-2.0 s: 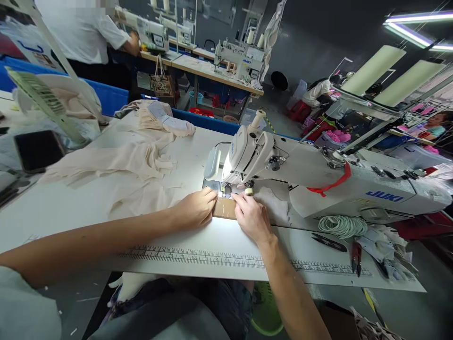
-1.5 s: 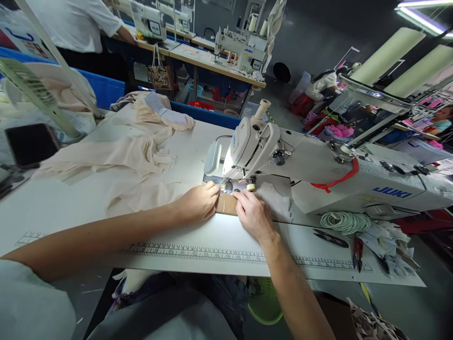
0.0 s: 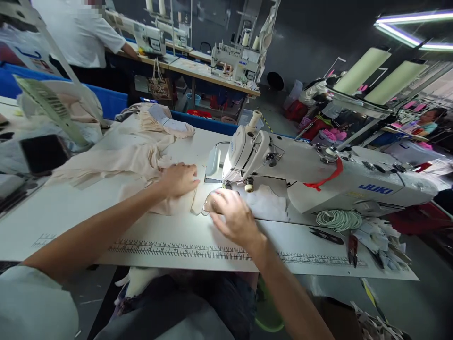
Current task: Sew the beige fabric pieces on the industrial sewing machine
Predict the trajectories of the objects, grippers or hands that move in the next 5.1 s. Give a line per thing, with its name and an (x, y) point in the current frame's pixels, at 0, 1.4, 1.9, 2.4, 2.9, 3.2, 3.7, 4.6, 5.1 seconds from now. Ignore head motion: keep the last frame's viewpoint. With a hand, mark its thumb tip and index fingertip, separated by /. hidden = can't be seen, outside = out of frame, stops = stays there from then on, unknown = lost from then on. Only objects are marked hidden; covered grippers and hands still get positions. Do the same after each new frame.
sheer beige fabric panel: (110, 162) (110, 162) (110, 162) (110, 162) (110, 162) (105, 163) (117, 173) (172, 212) (174, 212)
small white mesh fabric piece: hidden (265, 204) (268, 198) (230, 202) (213, 205) (213, 205) (213, 205) (221, 200) (223, 200)
left hand: (197, 180)/(193, 181) (151, 334)/(168, 323) (263, 203)/(260, 200) (221, 200)/(217, 206) (157, 172)/(155, 170) (160, 173)/(155, 175) (162, 166)/(164, 167) (214, 197)/(210, 199) (214, 198)/(212, 201)
right hand: (209, 215)/(208, 199) (273, 218)/(268, 219) (277, 203)/(275, 207) (272, 208)/(270, 210) (276, 205)/(273, 203) (269, 206)/(264, 204) (229, 207)/(221, 201) (222, 209)/(220, 204) (224, 208)/(220, 203)

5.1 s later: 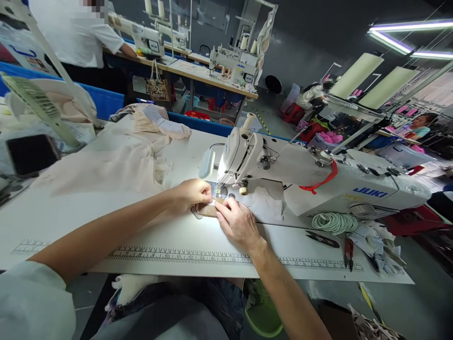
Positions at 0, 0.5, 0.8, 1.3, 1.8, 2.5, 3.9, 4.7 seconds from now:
sheer beige fabric panel: (166, 215) (164, 219) (163, 219) (165, 211) (165, 213) (168, 205) (116, 249) (118, 231)
small white mesh fabric piece: (218, 203) (217, 203) (215, 202) (220, 194) (220, 195) (221, 193) (199, 213) (204, 208)
left hand: (209, 201)/(206, 204) (209, 209)/(214, 209) (207, 213)/(212, 211) (214, 205)/(213, 205) (214, 206)/(210, 206) (214, 202)/(211, 203) (147, 217)/(138, 226) (158, 191)/(155, 195)
right hand: (219, 211)/(215, 206) (216, 212)/(215, 211) (220, 208)/(216, 203) (237, 199)/(233, 198) (235, 197)/(231, 198) (236, 188)/(237, 202) (204, 210)/(202, 216) (214, 222)/(203, 211)

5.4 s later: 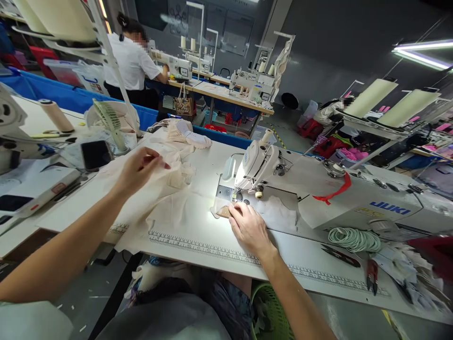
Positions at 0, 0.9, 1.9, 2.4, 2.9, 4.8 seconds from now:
sheer beige fabric panel: (157, 213) (198, 222) (197, 221) (199, 220) (196, 214) (177, 219)
sheer beige fabric panel: (156, 179) (184, 204) (185, 206) (189, 207) (186, 201) (173, 192)
small white mesh fabric piece: (221, 207) (233, 209) (234, 207) (235, 208) (235, 199) (213, 202)
left hand: (166, 158)/(159, 160) (230, 202)/(226, 204) (231, 203)/(226, 205) (224, 216)/(229, 217) (225, 211)/(229, 210) (212, 191)/(207, 187)
right hand: (231, 216)/(228, 208) (239, 214)/(234, 208) (240, 215)/(233, 207) (239, 215)/(233, 210) (253, 209)/(244, 200) (211, 227)/(213, 209)

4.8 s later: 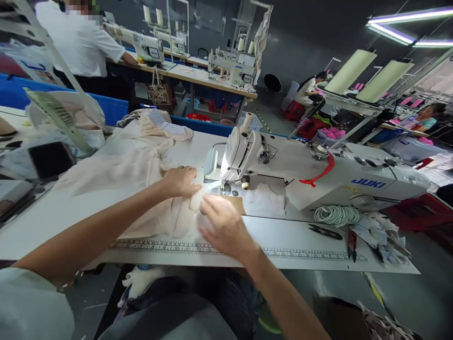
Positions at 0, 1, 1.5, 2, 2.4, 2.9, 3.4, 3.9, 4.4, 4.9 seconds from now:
sheer beige fabric panel: (161, 222) (180, 287) hidden hidden hidden hidden hidden hidden hidden hidden
sheer beige fabric panel: (152, 194) (106, 301) hidden hidden hidden hidden hidden hidden hidden hidden
sheer beige fabric panel: (113, 170) (113, 170) (113, 170) (113, 170) (113, 170) (113, 170) (113, 170) (113, 171) (133, 186) (172, 204)
small white mesh fabric piece: hidden hidden hidden (264, 202) (259, 196) (268, 194) (214, 202) (213, 205) (209, 209) (221, 201)
left hand: (197, 187)/(192, 183) (118, 285)/(109, 293) unknown
right hand: (199, 226)/(199, 206) (214, 263)/(212, 262) (203, 257)/(204, 251) (263, 247)/(255, 245) (269, 202)/(266, 203) (271, 201)/(271, 203) (271, 205)/(270, 207) (271, 201)/(269, 202) (205, 221)/(206, 208) (218, 211)/(218, 205)

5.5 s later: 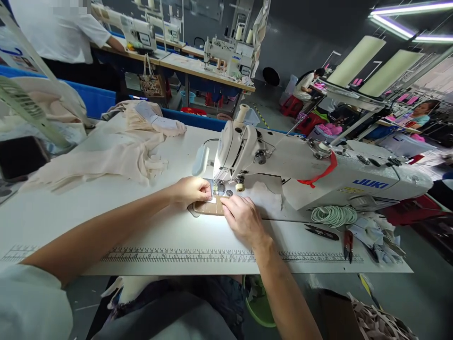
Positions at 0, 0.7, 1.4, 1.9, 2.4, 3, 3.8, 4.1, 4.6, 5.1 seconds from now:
sheer beige fabric panel: (166, 206) (167, 207) (163, 213) (163, 215) (166, 209) (163, 206) (150, 223) (116, 218) stops
small white mesh fabric piece: (217, 202) (215, 199) (215, 196) (216, 197) (216, 192) (214, 190) (199, 204) (198, 207) (202, 207) (202, 207)
right hand: (225, 205)/(220, 203) (216, 212)/(212, 205) (232, 198)/(226, 192) (233, 200)/(225, 196) (231, 183)/(234, 196) (229, 191)/(228, 199) (211, 203)/(204, 202) (208, 201)/(207, 206) (225, 203)/(219, 204) (228, 207)/(221, 209)

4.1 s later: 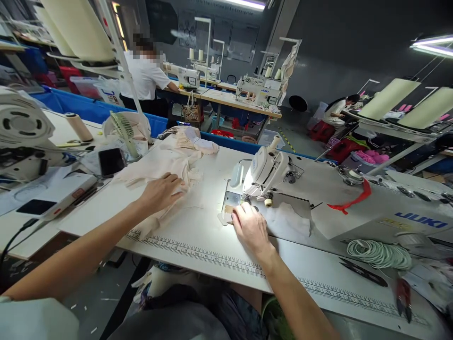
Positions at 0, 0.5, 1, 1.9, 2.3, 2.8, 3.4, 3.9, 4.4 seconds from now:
sheer beige fabric panel: (159, 215) (159, 215) (159, 215) (159, 215) (159, 215) (204, 222) (204, 219) (198, 225) (195, 221)
sheer beige fabric panel: (156, 168) (155, 170) (155, 171) (168, 181) (167, 197) (178, 200) (179, 198) (176, 203) (175, 202)
small white mesh fabric piece: (226, 216) (231, 217) (231, 217) (230, 218) (231, 219) (236, 212) (237, 211) (240, 213) (240, 207)
left hand: (181, 193)/(182, 190) (180, 183)/(179, 188) (181, 190)/(185, 189) (165, 163)/(166, 167) (202, 201)/(198, 206) (235, 208)/(232, 211) (234, 208)/(231, 210) (235, 216)/(236, 219) (234, 217)/(233, 217)
right hand: (236, 212)/(235, 217) (252, 216)/(246, 216) (254, 221)/(247, 222) (248, 227)/(238, 222) (239, 230)/(232, 221) (238, 227)/(232, 218) (244, 221)/(238, 212) (241, 220)/(238, 218) (255, 212)/(249, 206)

